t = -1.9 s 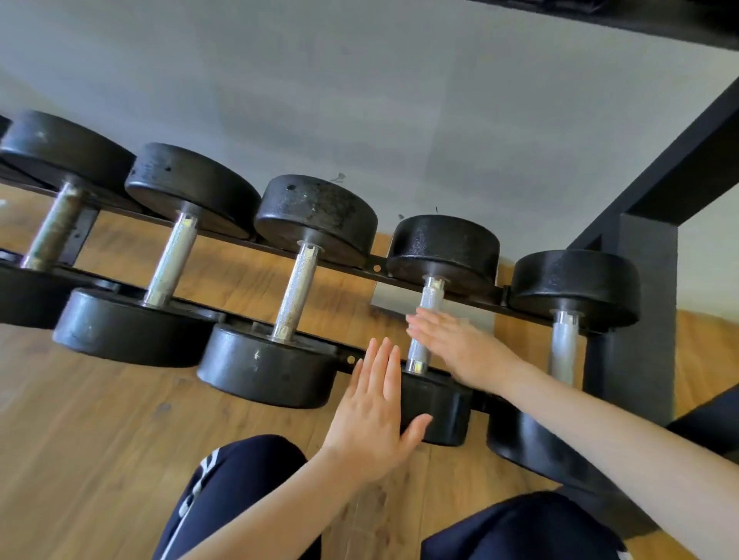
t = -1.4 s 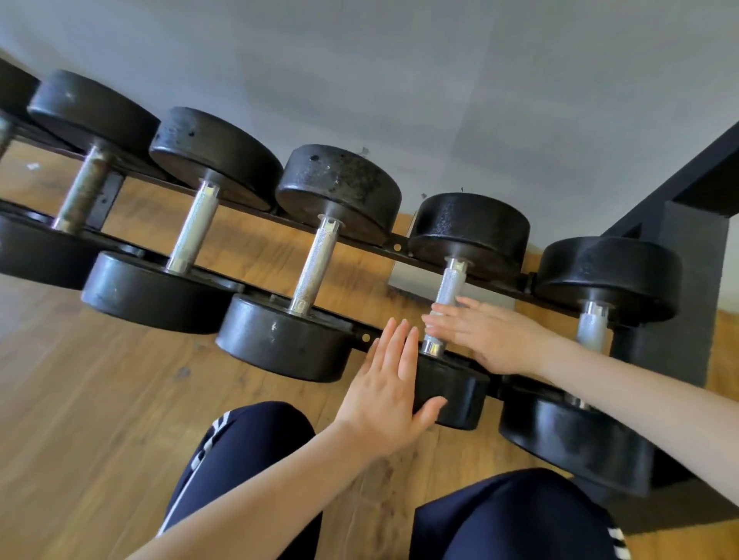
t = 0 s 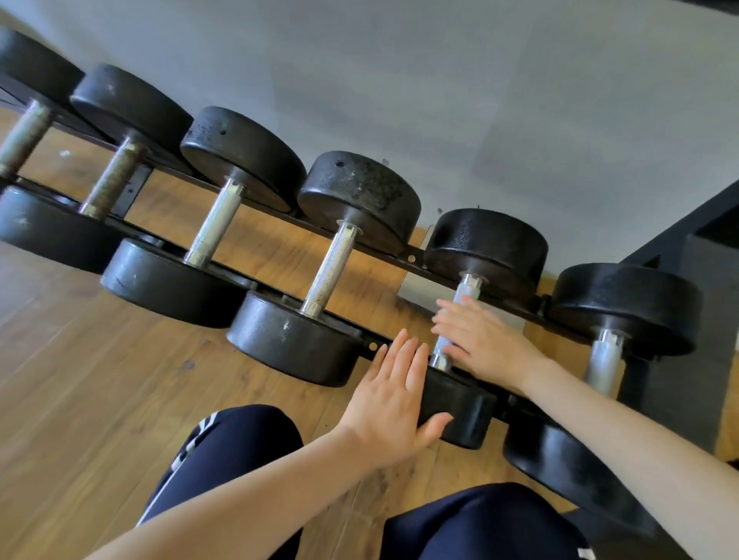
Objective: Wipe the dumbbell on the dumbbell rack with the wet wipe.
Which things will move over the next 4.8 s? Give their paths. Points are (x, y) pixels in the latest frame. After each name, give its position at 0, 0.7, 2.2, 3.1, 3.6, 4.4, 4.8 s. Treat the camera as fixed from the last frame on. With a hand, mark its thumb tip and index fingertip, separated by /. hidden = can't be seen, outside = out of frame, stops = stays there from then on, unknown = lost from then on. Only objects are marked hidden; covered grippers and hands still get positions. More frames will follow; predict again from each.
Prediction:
left hand: (455, 407)/(424, 339) (451, 406)/(424, 354) (453, 409)/(427, 341) (451, 405)/(424, 345) (452, 401)/(423, 355) (450, 403)/(422, 350) (449, 404)/(424, 348)
right hand: (441, 343)/(435, 329) (432, 324)/(440, 328) (423, 333)/(449, 326) (421, 336)/(443, 334) (457, 343)/(437, 327) (470, 313)/(469, 308) (467, 297)/(465, 302)

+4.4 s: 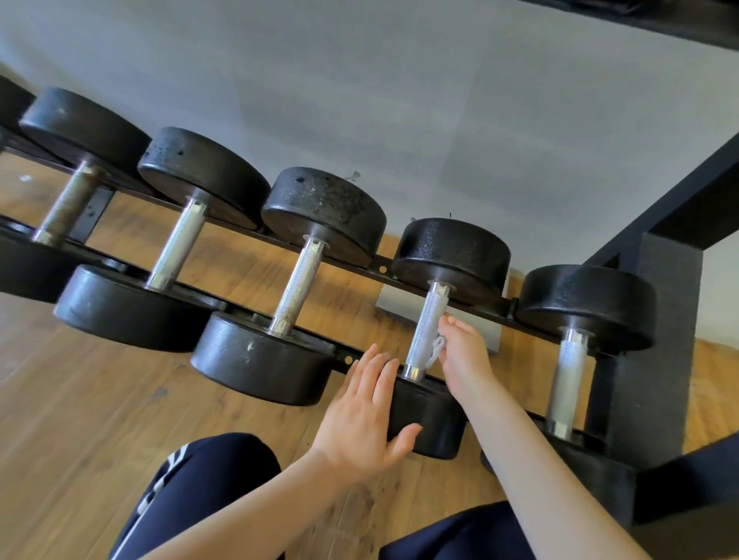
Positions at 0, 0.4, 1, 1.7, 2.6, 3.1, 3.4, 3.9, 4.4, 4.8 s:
white wet wipe: (436, 349) (434, 343) (434, 346) (436, 339) (437, 338) (433, 356) (433, 347) (450, 338) (427, 321) (420, 318)
right hand: (439, 321)/(440, 316) (436, 305)/(435, 310) (437, 310)/(432, 308) (415, 296)/(425, 301) (411, 307)/(428, 295) (408, 337)/(417, 318) (419, 316)/(419, 310) (452, 332)/(444, 308) (439, 317)/(438, 311) (423, 334)/(425, 308)

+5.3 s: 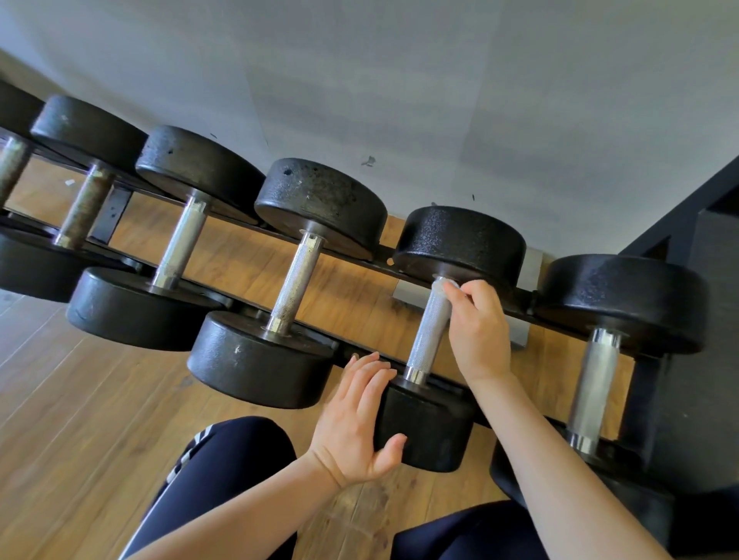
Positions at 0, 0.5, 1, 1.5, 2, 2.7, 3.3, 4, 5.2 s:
white wet wipe: (448, 284) (431, 287) (442, 296) (442, 293) (437, 342) (439, 355) (426, 362) (409, 372) (275, 198)
left hand: (408, 418)/(394, 368) (406, 416)/(392, 366) (407, 418)/(393, 368) (407, 418)/(393, 368) (407, 418)/(393, 368) (408, 421)/(393, 368) (407, 418)/(393, 368) (412, 415)/(394, 371) (262, 343)/(197, 293)
right hand: (443, 301)/(454, 286) (431, 316)/(431, 282) (436, 330)/(437, 293) (437, 330)/(446, 293) (448, 389)/(411, 367) (468, 398)/(416, 371) (441, 386)/(396, 365) (436, 384)/(406, 367) (293, 203)/(287, 188)

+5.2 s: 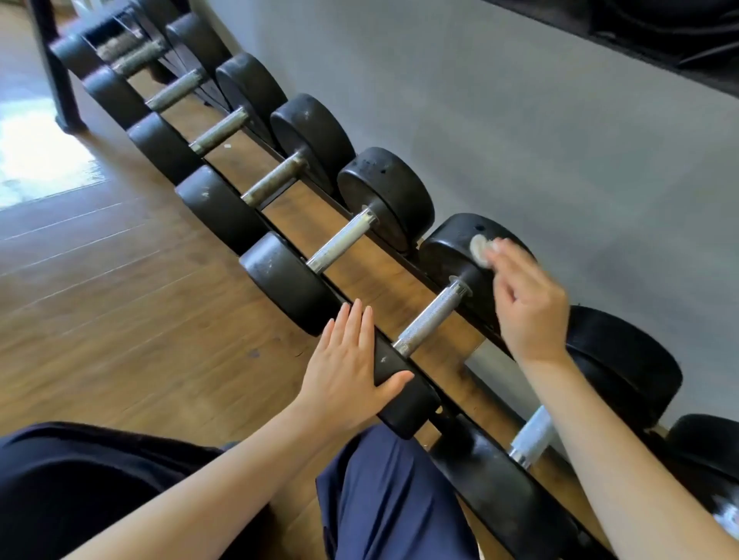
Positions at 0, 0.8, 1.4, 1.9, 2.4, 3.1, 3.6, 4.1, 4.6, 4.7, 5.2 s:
white wet wipe: (482, 249) (464, 219) (480, 244) (514, 255) (516, 257) (451, 235) (486, 239) (453, 259) (362, 350) (358, 350) (357, 357)
left hand: (412, 365)/(368, 295) (463, 293)/(443, 235) (460, 289)/(440, 234) (453, 289)/(435, 237) (460, 292)/(446, 230) (453, 281)/(439, 230) (433, 281)/(426, 235) (404, 346)/(395, 283) (395, 396)/(350, 314) (394, 396)/(345, 312) (380, 404)/(335, 312)
right hand: (501, 261)/(493, 245) (451, 247)/(461, 204) (469, 278)/(479, 240) (491, 288)/(516, 251) (486, 294)/(522, 254) (447, 263)/(451, 222) (484, 264)/(493, 236) (458, 279)/(461, 252) (379, 390)/(367, 343) (378, 390)/(366, 348) (358, 405)/(367, 359)

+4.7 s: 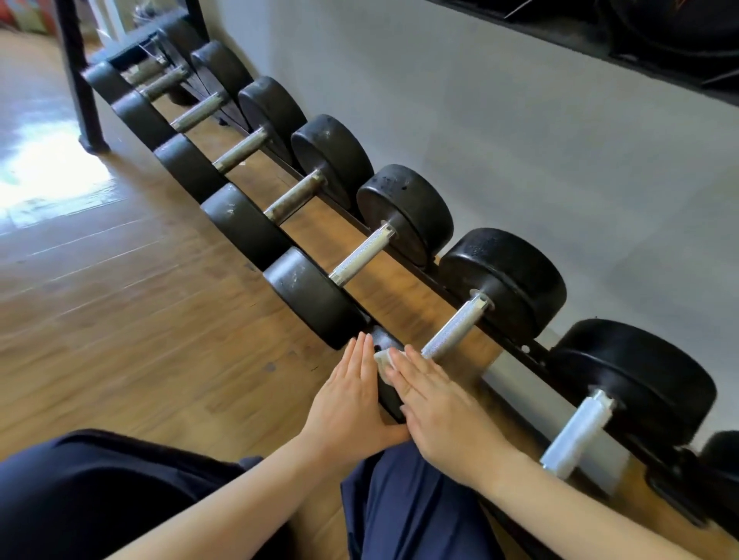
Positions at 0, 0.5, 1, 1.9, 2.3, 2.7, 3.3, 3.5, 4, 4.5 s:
white wet wipe: (385, 364) (384, 371) (370, 361) (371, 355) (400, 375) (406, 393) (394, 398) (390, 400) (409, 376) (456, 324)
left hand: (422, 411)/(371, 326) (408, 419)/(360, 326) (397, 418)/(351, 324) (391, 426)/(368, 327) (392, 424)/(364, 325) (393, 426)/(365, 326) (400, 415)/(362, 327) (401, 415)/(363, 326) (400, 418)/(364, 328) (422, 381)/(385, 315)
right hand: (405, 405)/(392, 362) (387, 420)/(393, 373) (379, 413)/(384, 368) (382, 400)/(384, 355) (403, 429)/(408, 373) (413, 450)/(413, 391) (412, 397)/(381, 366) (400, 391)/(385, 388) (417, 405)/(402, 362) (472, 329)/(455, 311)

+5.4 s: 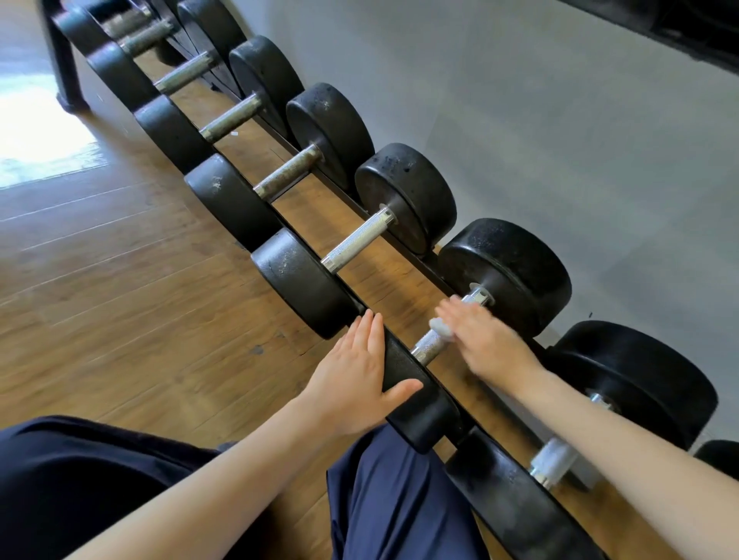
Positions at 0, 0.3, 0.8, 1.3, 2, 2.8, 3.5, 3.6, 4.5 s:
white wet wipe: (441, 329) (429, 346) (421, 343) hidden hidden hidden hidden hidden hidden
right hand: (462, 339)/(442, 311) (458, 347)/(436, 318) (429, 350)/(421, 321) (446, 362)/(420, 334) (451, 382)/(431, 336) (461, 361)/(429, 325) (414, 340)/(419, 341) (422, 330)/(433, 333) (411, 337)/(428, 340)

